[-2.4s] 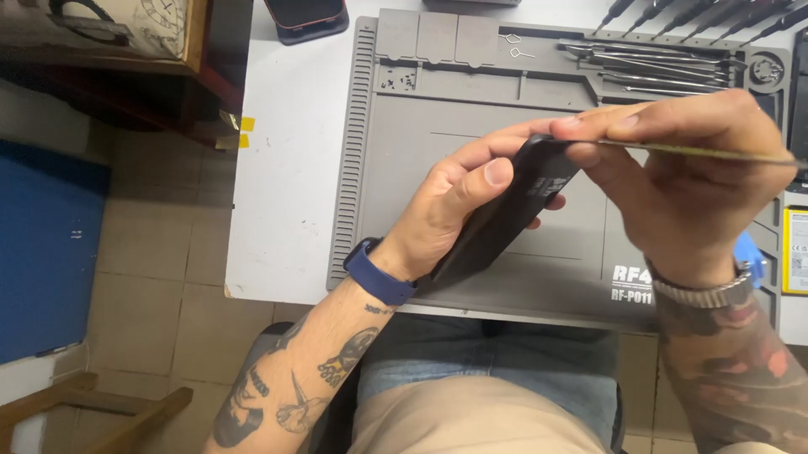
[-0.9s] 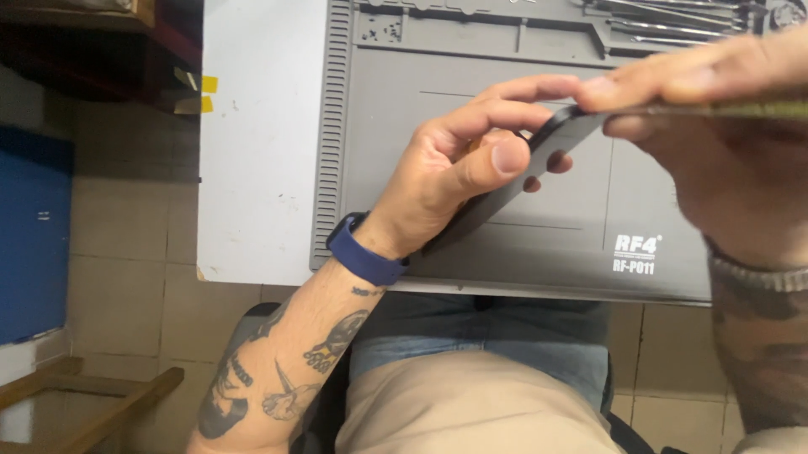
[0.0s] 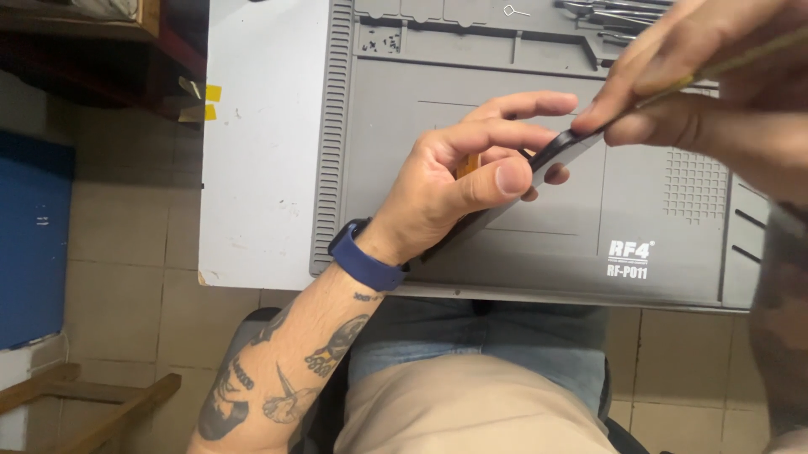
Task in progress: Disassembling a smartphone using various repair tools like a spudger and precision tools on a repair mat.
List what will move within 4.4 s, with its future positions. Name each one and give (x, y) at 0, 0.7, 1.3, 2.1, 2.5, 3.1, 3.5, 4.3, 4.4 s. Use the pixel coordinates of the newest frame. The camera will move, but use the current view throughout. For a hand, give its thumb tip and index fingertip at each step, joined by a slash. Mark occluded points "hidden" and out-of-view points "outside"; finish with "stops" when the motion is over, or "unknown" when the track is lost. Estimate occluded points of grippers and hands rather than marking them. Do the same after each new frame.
black smartphone body: (500, 198) (495, 189) (501, 184) (498, 182) (500, 184) (494, 183) (492, 180) (487, 166) (487, 155)
phone display panel with orange flex cable: (508, 202) (500, 193) (508, 189) (504, 189) (507, 190) (503, 190) (503, 188) (500, 174) (498, 162)
yellow-labelled metal pry blade: (701, 76) (634, 62) (578, 27) (676, 41) (711, 46) (658, 33) (657, 21) (619, 170) (615, 176)
left hand: (523, 172)/(550, 144) (515, 161)/(549, 135) (504, 153)/(538, 120) (503, 164)/(543, 133) (507, 166)/(543, 137) (503, 166)/(544, 133) (501, 161)/(543, 120) (499, 154)/(527, 73) (501, 148)/(506, 44)
right hand: (615, 133)/(641, 108) (577, 147)/(586, 112) (533, 84)/(533, 90) unknown

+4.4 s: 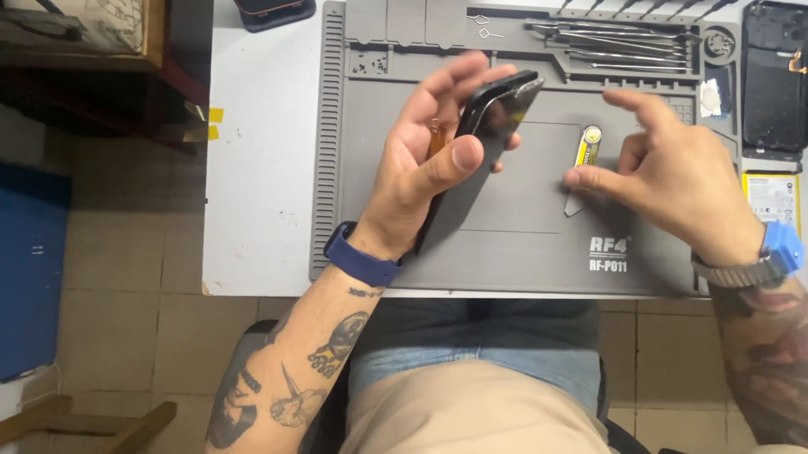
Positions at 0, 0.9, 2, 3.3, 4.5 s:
black smartphone body: (467, 158) (432, 117) (381, 133) (379, 130) (408, 139)
phone display panel with orange flex cable: (477, 164) (447, 128) (410, 140) (417, 138) (443, 154)
left hand: (477, 149)/(479, 62) (455, 161)/outside (411, 177)/(377, 44) (406, 168)/(380, 46) (431, 192)/(409, 68)
right hand: (570, 178)/(609, 96) (433, 154)/outside (382, 170)/(400, 55) (408, 183)/(397, 41) (436, 201)/(432, 88)

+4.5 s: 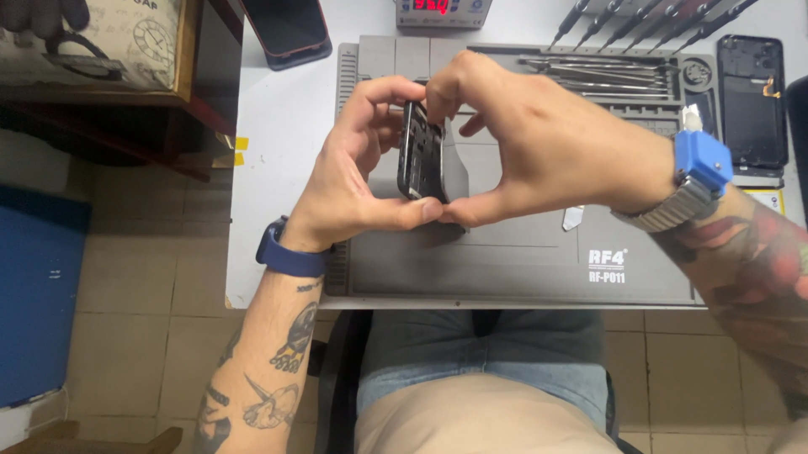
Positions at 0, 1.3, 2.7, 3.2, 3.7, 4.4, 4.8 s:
black smartphone body: (419, 158) (405, 179) (497, 179) (491, 171) (497, 167) stops
phone display panel with orange flex cable: (451, 170) (585, 181) hidden hidden hidden (631, 206) (640, 200)
left hand: (440, 204)/(419, 97) (386, 222)/(371, 117) (470, 222)/(457, 130) (450, 205)/(442, 115) (461, 201)/(449, 117) (471, 206)/(448, 123) (473, 204)/(450, 121)
right hand: (445, 213)/(440, 114) (614, 228)/(637, 133) unknown

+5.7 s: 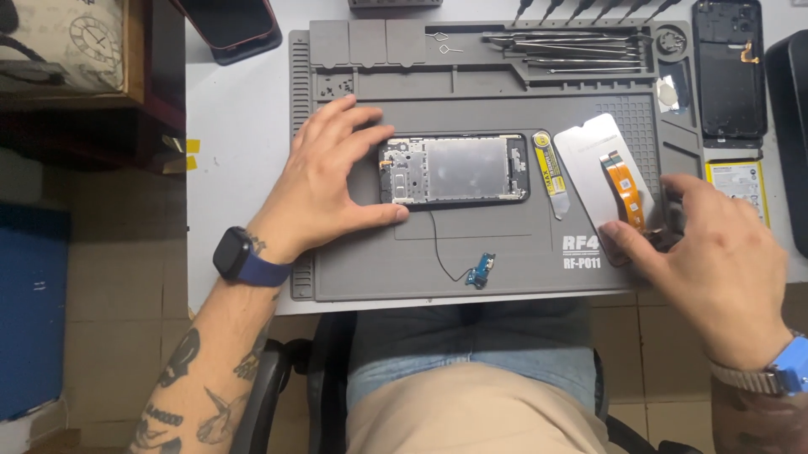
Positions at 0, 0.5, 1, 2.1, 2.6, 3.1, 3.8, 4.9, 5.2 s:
black smartphone body: (454, 170) (454, 166) (454, 166) (454, 166) (454, 166) (454, 166) (445, 169) (483, 96) (494, 104)
small blue circuit board on a wire: (480, 270) (480, 270) (480, 270) (480, 270) (480, 270) (480, 270) (480, 270) (460, 165) (465, 188)
left hand: (404, 217)/(391, 131) (370, 252)/(348, 175) (375, 271)/(352, 205) (405, 210)/(397, 190) (353, 215)/(333, 190) (381, 194)/(367, 172) (349, 202)/(332, 161) (398, 134)/(397, 138) (399, 127)/(401, 128)
right hand: (609, 233)/(670, 188) (597, 236)/(654, 184) (601, 209)/(651, 154) unknown

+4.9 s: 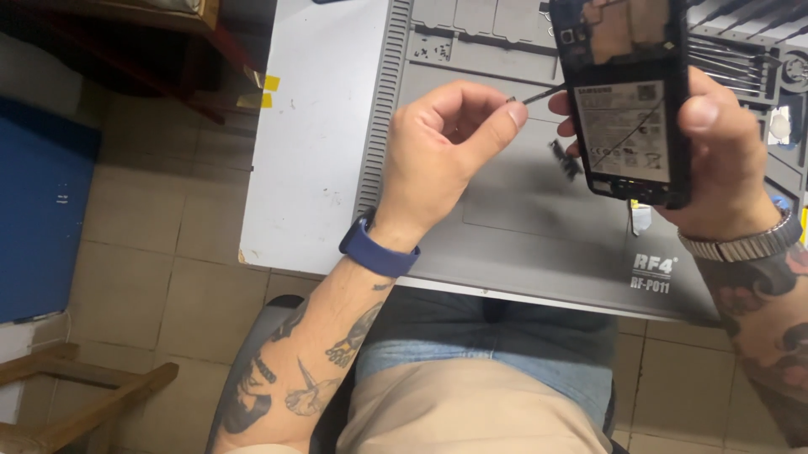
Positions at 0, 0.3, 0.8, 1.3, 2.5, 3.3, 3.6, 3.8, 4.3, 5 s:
black smartphone body: (621, 88) (641, 98) (646, 110) (632, 101) (526, 164) (527, 163) (546, 167) stops
yellow-labelled metal pry blade: (639, 212) (639, 212) (639, 212) (639, 212) (639, 212) (639, 212) (641, 180) (674, 181) (729, 195) (724, 190)
small blue circuit board on a wire: (563, 159) (569, 185) (574, 187) (569, 208) (549, 272) stops
left hand: (520, 112)/(511, 117) (523, 104)/(519, 107) (521, 140)/(521, 118) (565, 206)/(560, 186) (537, 277)/(530, 269) (443, 191)/(458, 111) (454, 192)/(472, 113) (463, 195)/(479, 114) (517, 134)/(513, 87) (487, 123)/(472, 114)
right hand: (678, 111)/(587, 69) (724, 104)/(592, 69) (726, 123)/(595, 76) (676, 140)/(605, 91) (561, 269)/(570, 269) (637, 214)/(643, 206) (633, 176)/(659, 147) (663, 177)/(672, 171) (708, 152)/(730, 156) (672, 50)/(695, 57)

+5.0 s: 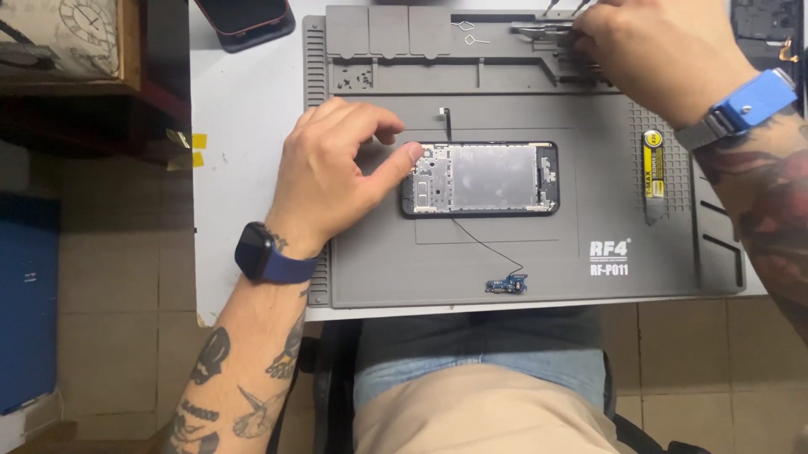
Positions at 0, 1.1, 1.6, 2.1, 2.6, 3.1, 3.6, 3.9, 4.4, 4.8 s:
thin metal spudger: hidden (602, 72) (519, 137) (492, 140) (491, 156) (493, 147) (488, 160) (492, 171) (505, 175) (513, 171)
left hand: (413, 147)/(397, 140) (421, 222)/(430, 141) (423, 231)/(407, 123) (418, 233)/(402, 149) (415, 232)/(402, 153) (417, 232)/(402, 154) (421, 234)/(400, 144) (421, 235)/(404, 148) stops
right hand: (588, 37)/(610, 40) (565, 90)/(568, 80) (470, 156)/(467, 138) (435, 167)/(438, 157) (432, 174)/(436, 166) (434, 163)/(438, 158) (433, 165)/(437, 161) (430, 166)/(442, 164) (440, 162)/(457, 165) (447, 158)/(464, 163)

